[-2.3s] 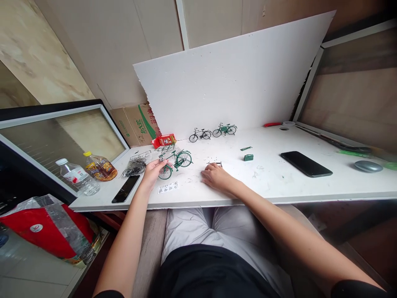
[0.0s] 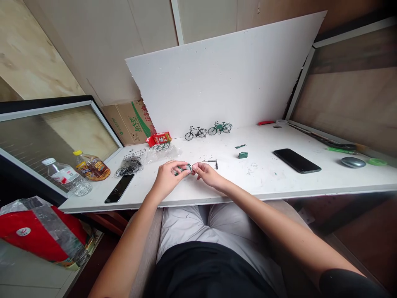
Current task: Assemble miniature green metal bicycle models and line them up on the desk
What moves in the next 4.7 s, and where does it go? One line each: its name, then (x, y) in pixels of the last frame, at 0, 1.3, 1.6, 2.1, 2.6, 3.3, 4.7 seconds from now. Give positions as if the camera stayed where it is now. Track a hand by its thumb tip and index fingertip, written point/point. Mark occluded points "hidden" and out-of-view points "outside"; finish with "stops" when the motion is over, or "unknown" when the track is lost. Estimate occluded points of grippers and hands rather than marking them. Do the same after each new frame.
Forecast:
green miniature bicycle: (183, 169) (169, 174) stops
small green bicycle rear rack: (241, 146) hidden (241, 147) (215, 135) (203, 150) (199, 159) (200, 158)
left hand: (191, 170)/(188, 164) (203, 168)/(200, 168) (204, 171)/(202, 171) (206, 163)/(205, 163) (184, 152)/(185, 149) (185, 163)/(188, 162) (194, 172)/(185, 156)

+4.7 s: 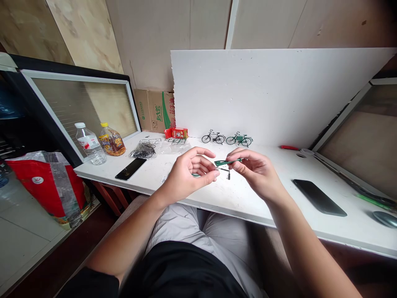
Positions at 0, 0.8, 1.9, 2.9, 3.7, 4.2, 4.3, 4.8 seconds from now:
small green bicycle rear rack: (222, 163) (219, 163) (218, 158) (214, 161) (211, 162) (212, 160) (213, 159) (221, 159)
left hand: (222, 176)/(214, 158) (221, 174)/(214, 157) (213, 165)/(209, 156) (208, 168)/(207, 155) (207, 169)/(207, 154) (208, 167)/(207, 155) (209, 166)/(208, 156) (212, 163)/(209, 159)
right hand: (231, 163)/(227, 161) (228, 167)/(226, 165) (222, 162)/(220, 158) (219, 165)/(215, 162) (217, 166)/(211, 164) (217, 163)/(214, 160) (219, 163)/(215, 160) (217, 161)/(214, 164)

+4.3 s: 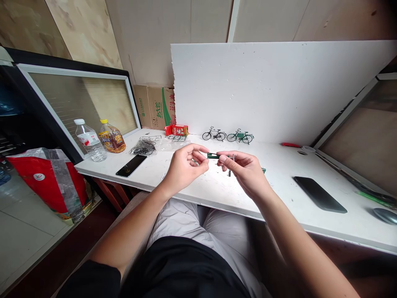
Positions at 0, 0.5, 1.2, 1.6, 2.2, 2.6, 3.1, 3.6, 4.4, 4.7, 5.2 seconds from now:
small green bicycle rear rack: (214, 156) (222, 156) (223, 159) (222, 159) (223, 156) (227, 158) (228, 155) (218, 155) (216, 155) stops
left hand: (210, 163)/(209, 153) (214, 160)/(210, 156) (215, 161)/(211, 157) (215, 160)/(212, 156) (215, 159)/(212, 156) (216, 160)/(213, 157) (220, 165)/(217, 162) (212, 156)/(210, 152) (209, 159)/(212, 156) stops
right hand: (220, 159)/(217, 156) (218, 158)/(215, 161) (216, 160)/(212, 159) (215, 160)/(213, 161) (217, 159)/(218, 166) (222, 156)/(228, 164) (225, 155)/(230, 161) (217, 158)/(216, 152) (216, 160)/(216, 161) stops

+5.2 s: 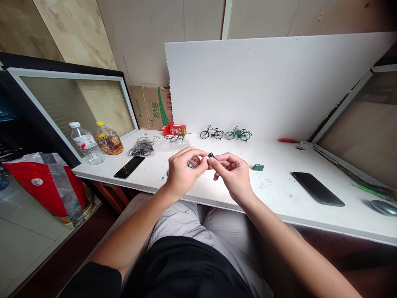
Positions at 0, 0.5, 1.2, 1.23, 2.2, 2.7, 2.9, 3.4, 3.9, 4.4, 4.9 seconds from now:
small green bicycle rear rack: (211, 156) (211, 156) (209, 157) (209, 157) (210, 164) stops

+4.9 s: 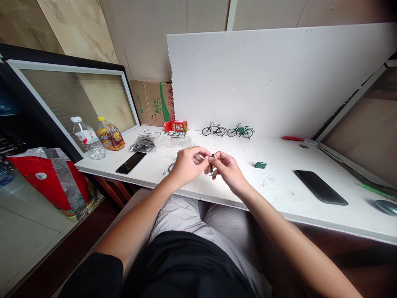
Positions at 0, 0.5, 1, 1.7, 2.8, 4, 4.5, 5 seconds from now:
green miniature bicycle: (171, 169) (171, 169) (171, 169) (171, 169) (171, 169) (192, 159) (199, 156) (217, 161)
small green bicycle rear rack: (212, 163) (211, 162) (209, 160) (217, 168) stops
left hand: (211, 158)/(212, 157) (211, 158)/(212, 156) (205, 154)/(207, 152) (200, 150)/(201, 148) (192, 156)/(189, 153) (188, 156)/(181, 159) (191, 152)/(188, 153) (205, 158)/(202, 158)
right hand: (209, 157)/(214, 164) (208, 157)/(213, 163) (210, 158)/(211, 161) (216, 166)/(216, 165) (228, 158)/(224, 160) (233, 158)/(230, 158) (243, 157)/(244, 153) (256, 169)/(253, 164)

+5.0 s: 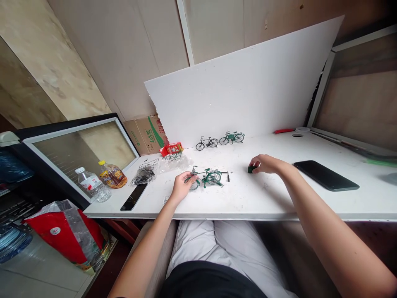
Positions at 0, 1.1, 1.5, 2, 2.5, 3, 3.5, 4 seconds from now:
green miniature bicycle: (205, 178) (209, 181) (204, 181) (210, 172) (224, 167) (234, 164) stops
small green saddlebag: (251, 169) (213, 177) (211, 178) (219, 166) (231, 162) (240, 158) stops
paper instruction sheet: (169, 199) (169, 199) (169, 199) (170, 198) (171, 198) (176, 195) (166, 212) (165, 213)
left hand: (198, 176)/(197, 176) (206, 181)/(205, 179) (207, 181)/(206, 179) (172, 204)/(171, 189) (170, 206)/(171, 196) (182, 197)/(180, 190) (196, 199)/(193, 171) (200, 201)/(194, 172)
right hand: (254, 172)/(250, 168) (209, 179)/(209, 175) (211, 180)/(208, 178) (219, 166)/(218, 163) unknown

